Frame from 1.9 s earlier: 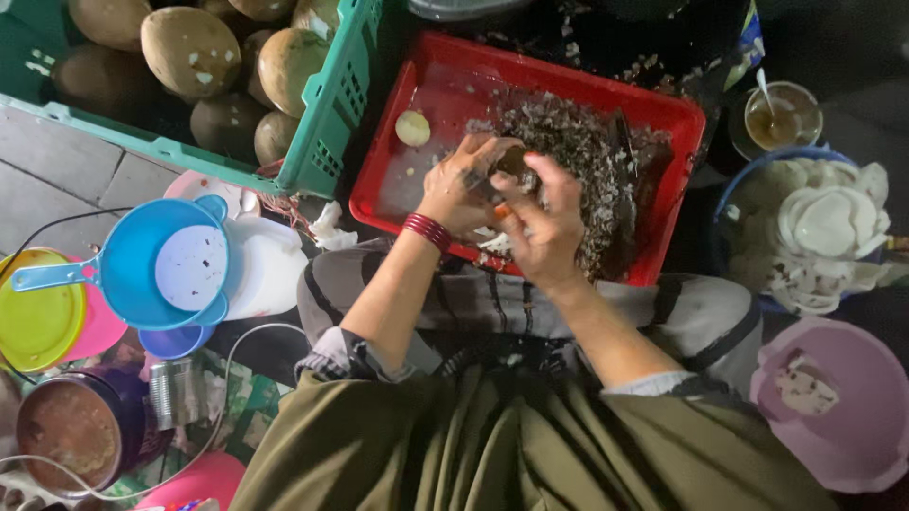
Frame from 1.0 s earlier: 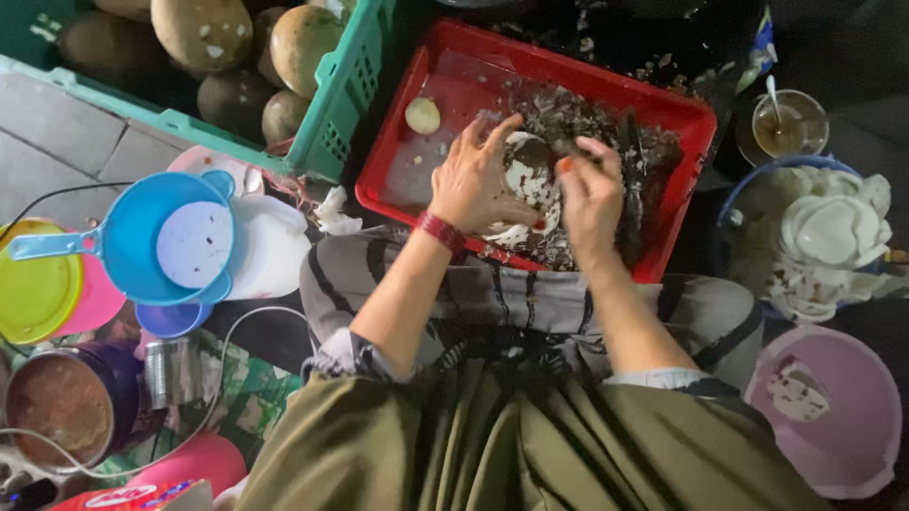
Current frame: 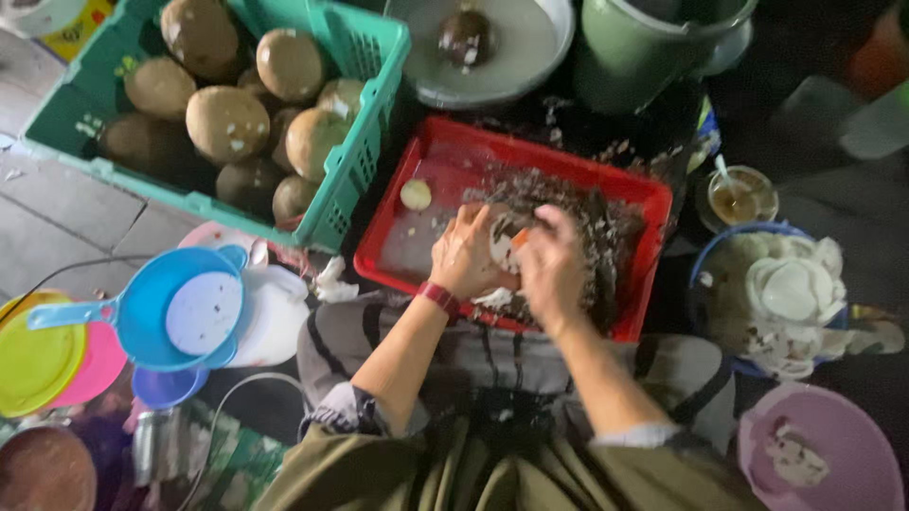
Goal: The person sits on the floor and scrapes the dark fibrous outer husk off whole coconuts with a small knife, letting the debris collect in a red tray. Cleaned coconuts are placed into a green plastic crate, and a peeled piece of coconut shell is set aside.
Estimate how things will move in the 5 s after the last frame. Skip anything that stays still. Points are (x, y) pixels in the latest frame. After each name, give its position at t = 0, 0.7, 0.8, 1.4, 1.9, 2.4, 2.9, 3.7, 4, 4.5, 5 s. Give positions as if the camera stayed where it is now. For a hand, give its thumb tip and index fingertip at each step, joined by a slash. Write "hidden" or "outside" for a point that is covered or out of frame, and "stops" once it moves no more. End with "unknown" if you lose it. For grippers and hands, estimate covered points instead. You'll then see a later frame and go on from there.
slim metal peeler: (519, 226) (530, 225) (523, 222) (494, 207) (520, 221) (532, 206) (533, 208) (535, 210) (529, 223) (528, 210) (540, 208)
left hand: (512, 276)/(503, 208) (511, 281)/(500, 214) (511, 277)/(499, 212) (511, 276)/(496, 210) (518, 277)/(491, 203) (513, 281)/(494, 215) (513, 280)/(500, 215) (518, 286)/(492, 218) (522, 292)/(501, 217) (515, 285)/(495, 216) (507, 274)/(477, 208)
right hand: (518, 238)/(520, 222) (526, 244)/(524, 235) (519, 247)/(516, 235) (515, 244)/(512, 229) (525, 246)/(526, 230) (527, 233)/(521, 231) (518, 236)/(518, 229) (543, 229)/(536, 225) (540, 235)/(537, 230) (525, 225)/(527, 219) (544, 224)/(531, 216)

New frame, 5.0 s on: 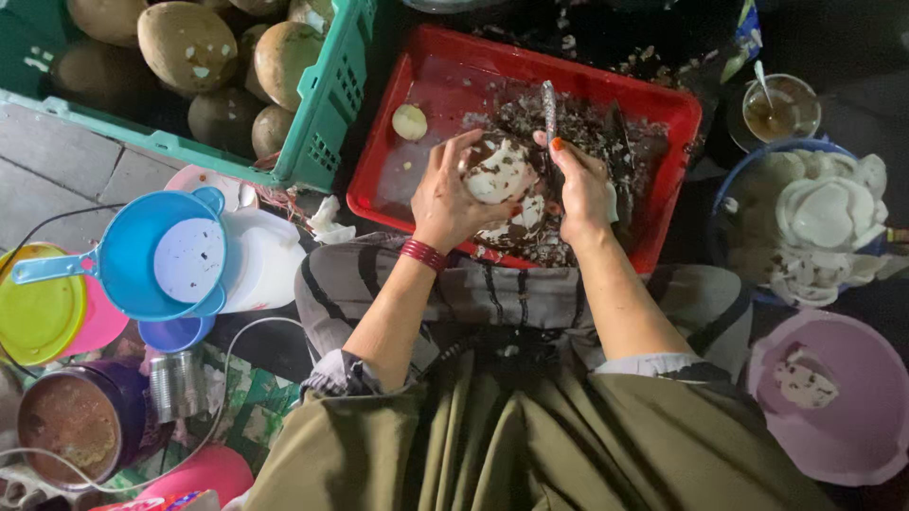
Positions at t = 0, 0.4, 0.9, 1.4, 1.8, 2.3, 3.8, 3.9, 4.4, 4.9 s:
slim metal peeler: (551, 128) (552, 128) (543, 139) (538, 142) (533, 145) (558, 126) (499, 139) (497, 134) (541, 149) (566, 110)
left hand: (513, 205)/(479, 130) (522, 211)/(511, 135) (521, 211)/(509, 136) (522, 209)/(514, 135) (520, 209)/(514, 135) (518, 206)/(500, 133) (514, 219)/(460, 148) (507, 220)/(447, 170) (482, 179)/(468, 134) (520, 208)/(493, 123)
right hand: (556, 146)/(542, 138) (551, 160)/(542, 155) (546, 162)/(537, 157) (543, 149)/(538, 146) (538, 150)/(532, 143) (562, 149)/(550, 143) (514, 159)/(508, 132) (514, 157)/(509, 129) (550, 163)/(544, 159) (571, 147)/(557, 134)

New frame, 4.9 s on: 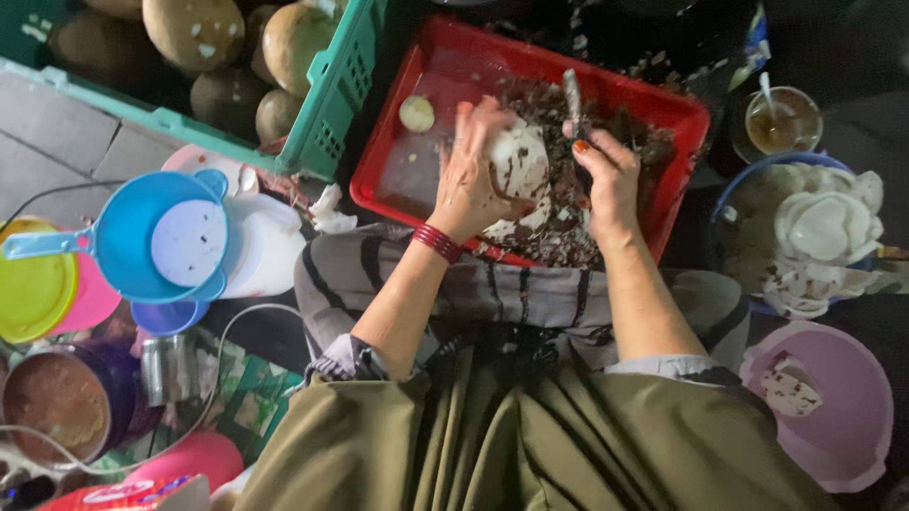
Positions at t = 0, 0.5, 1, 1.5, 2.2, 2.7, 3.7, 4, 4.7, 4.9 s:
slim metal peeler: (575, 114) (573, 119) (556, 127) (496, 165) (544, 137) (554, 142) (553, 123) (552, 117) (561, 130) (555, 127)
left hand: (523, 210)/(502, 123) (514, 221)/(486, 122) (527, 202)/(500, 118) (540, 194)/(527, 119) (521, 201)/(518, 128) (535, 194)/(514, 130) (532, 188)/(519, 134) (518, 195)/(513, 127) (530, 198)/(523, 142) (526, 207)/(523, 155)
right hand: (578, 151)/(565, 137) (572, 156)/(561, 138) (562, 166)/(554, 164) (531, 169)/(528, 156) (539, 158)/(536, 147) (548, 165)/(541, 149) (536, 161)/(534, 144) (570, 140)/(553, 123) (558, 149)/(554, 128) (562, 150)/(551, 137)

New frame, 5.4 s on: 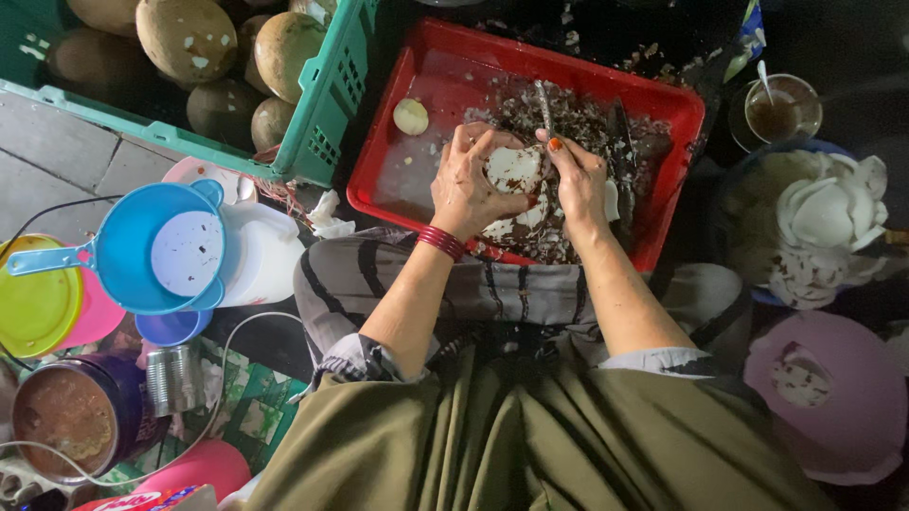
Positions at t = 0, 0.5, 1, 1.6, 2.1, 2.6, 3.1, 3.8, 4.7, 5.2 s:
curved white coconut flesh piece: (514, 168) (516, 166) (513, 165) (487, 150) (427, 121) (425, 144) (425, 136) (434, 135) (444, 120) (484, 90)
slim metal peeler: (547, 121) (595, 128) (631, 116) (624, 100) (553, 94) (538, 151) (544, 144) (544, 144) hidden hidden
broad dark knife: (623, 146) hidden hidden hidden hidden hidden hidden (662, 112) (635, 97) (605, 91)
left hand: (520, 205)/(515, 149) (525, 205)/(514, 141) (525, 199)/(507, 135) (510, 179)/(473, 118) (364, 121)/(410, 91) (425, 165)/(417, 148) (406, 150)/(417, 135) (396, 142)/(420, 125) (372, 127)/(418, 107) (429, 89)/(467, 63)
right hand: (553, 142)/(541, 132) (592, 126)/(572, 118) (587, 137)/(574, 121) (621, 127)/(608, 110) (606, 139)/(596, 128) (584, 177)/(580, 158) (654, 155)/(644, 134) (693, 126)/(699, 91) (621, 140)/(650, 114) (591, 126)/(594, 101)

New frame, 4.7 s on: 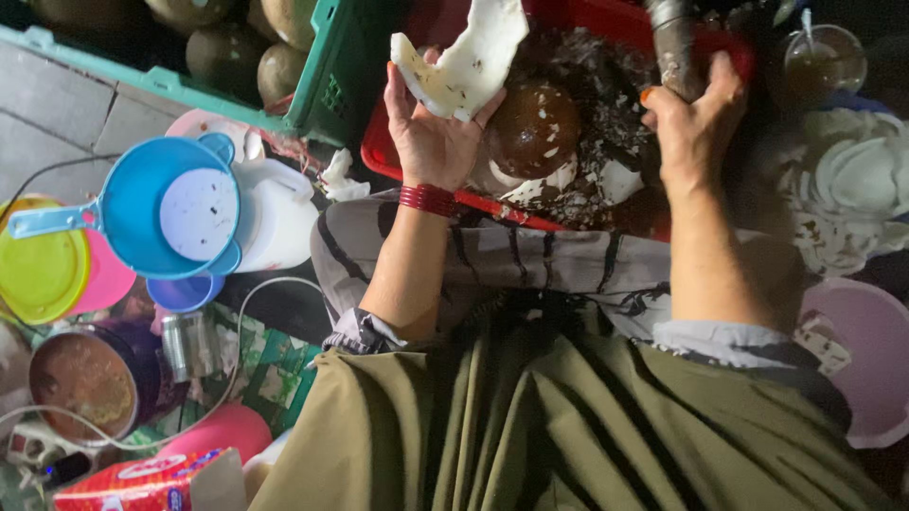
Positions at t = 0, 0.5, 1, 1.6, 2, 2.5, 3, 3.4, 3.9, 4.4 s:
curved white coconut flesh piece: (463, 68) (508, 33) (544, 13) (557, 22) (549, 5) (548, 9) (558, 8) (552, 8) outside outside
broad dark knife: (675, 43) (654, 31) (596, 33) outside (577, 45) (585, 57) (612, 24) (618, 22) hidden hidden
left hand: (385, 76)/(435, 53) (449, 31)/(490, 2) (513, 41)/outside (525, 40)/outside (519, 57)/outside (535, 38)/outside (543, 29)/outside (534, 7)/outside outside outside
right hand: (656, 92)/(689, 62) (627, 74)/(632, 44) (611, 73)/(604, 80) (618, 51)/(616, 58) (588, 92)/(588, 83) (585, 101)/(576, 93) (598, 79)/(594, 96) (617, 93)/(609, 96) outside outside

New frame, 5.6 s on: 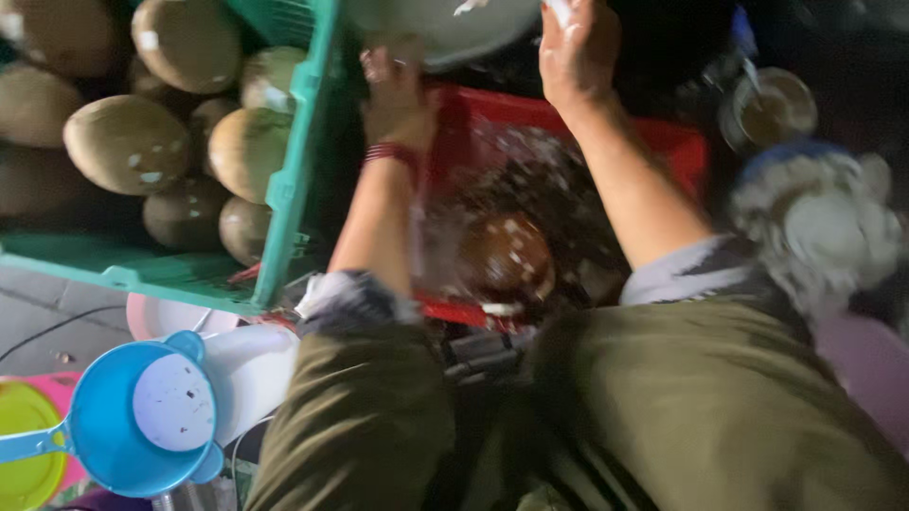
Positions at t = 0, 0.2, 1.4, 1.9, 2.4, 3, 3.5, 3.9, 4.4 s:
curved white coconut flesh piece: (560, 11) (628, 97) hidden hidden hidden hidden hidden hidden hidden
coconut flesh piece with patchy brown skin: (503, 307) (503, 307) (503, 307) (503, 307) (530, 290) (549, 306) (539, 350) (542, 319) (541, 316)
left hand: (440, 88)/(411, 42) (421, 134)/(401, 89) (381, 189)/(375, 170) (415, 209)/(416, 199) (512, 265)/(497, 244) (514, 235)/(511, 218) (522, 239)/(463, 168) (517, 235)/(458, 163) (514, 249)/(475, 174)
right hand: (562, 12)/outside (652, 97)/(680, 60) (754, 191)/(766, 167) (574, 228)/(568, 220) (562, 218)/(547, 203) (580, 178)/(562, 147) (554, 183)/(541, 154) (612, 173)/(597, 164) (558, 213)/(552, 213)

